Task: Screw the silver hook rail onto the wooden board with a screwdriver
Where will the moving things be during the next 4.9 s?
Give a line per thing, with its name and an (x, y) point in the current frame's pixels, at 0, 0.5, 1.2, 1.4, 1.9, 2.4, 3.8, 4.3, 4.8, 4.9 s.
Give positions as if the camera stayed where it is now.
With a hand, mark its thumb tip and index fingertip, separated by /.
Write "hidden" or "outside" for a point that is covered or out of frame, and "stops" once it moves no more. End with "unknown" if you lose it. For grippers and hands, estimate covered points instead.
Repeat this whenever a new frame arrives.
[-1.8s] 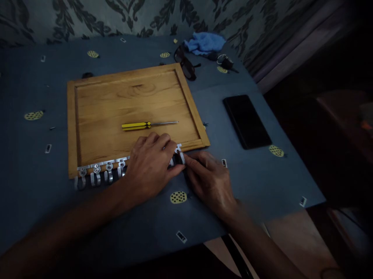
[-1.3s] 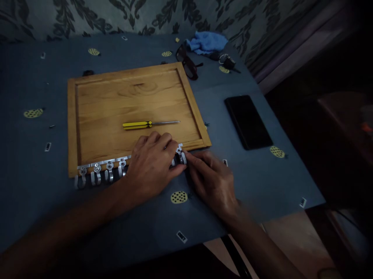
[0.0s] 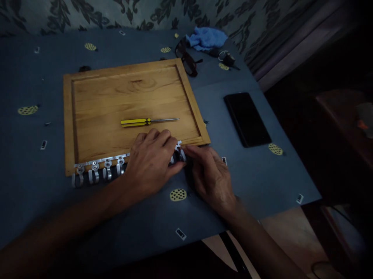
right hand: (195, 160)/(180, 145) (196, 160)/(184, 141) (197, 161)/(184, 141) (195, 161)/(183, 142) (196, 162)/(186, 138) (197, 162)/(187, 138) (196, 162)/(181, 143) stops

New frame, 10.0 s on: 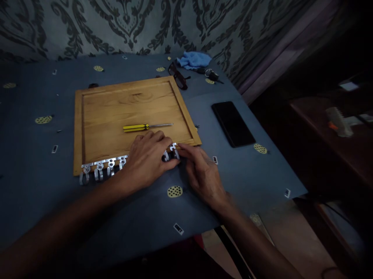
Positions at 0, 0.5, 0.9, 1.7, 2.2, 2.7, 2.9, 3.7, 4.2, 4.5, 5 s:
right hand: (189, 160)/(175, 142) (189, 159)/(177, 138) (189, 157)/(181, 138) (180, 158)/(184, 137) (177, 155)/(182, 139) stops

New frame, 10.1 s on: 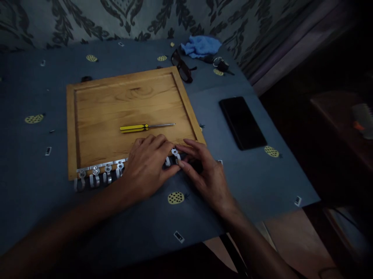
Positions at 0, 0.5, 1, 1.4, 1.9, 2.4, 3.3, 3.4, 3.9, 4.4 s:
left hand: (178, 163)/(172, 152) (124, 135)/(126, 131) (54, 97)/(45, 88) unknown

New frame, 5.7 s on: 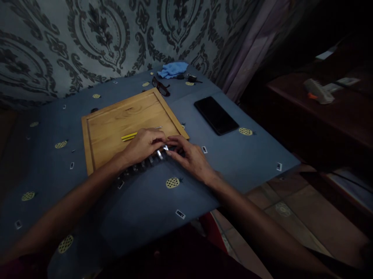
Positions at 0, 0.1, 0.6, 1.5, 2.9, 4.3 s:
left hand: (165, 143)/(167, 146) (165, 144)/(167, 147) (161, 148)/(161, 139) (167, 155)/(160, 135) (166, 154)/(159, 134) (169, 155)/(162, 145)

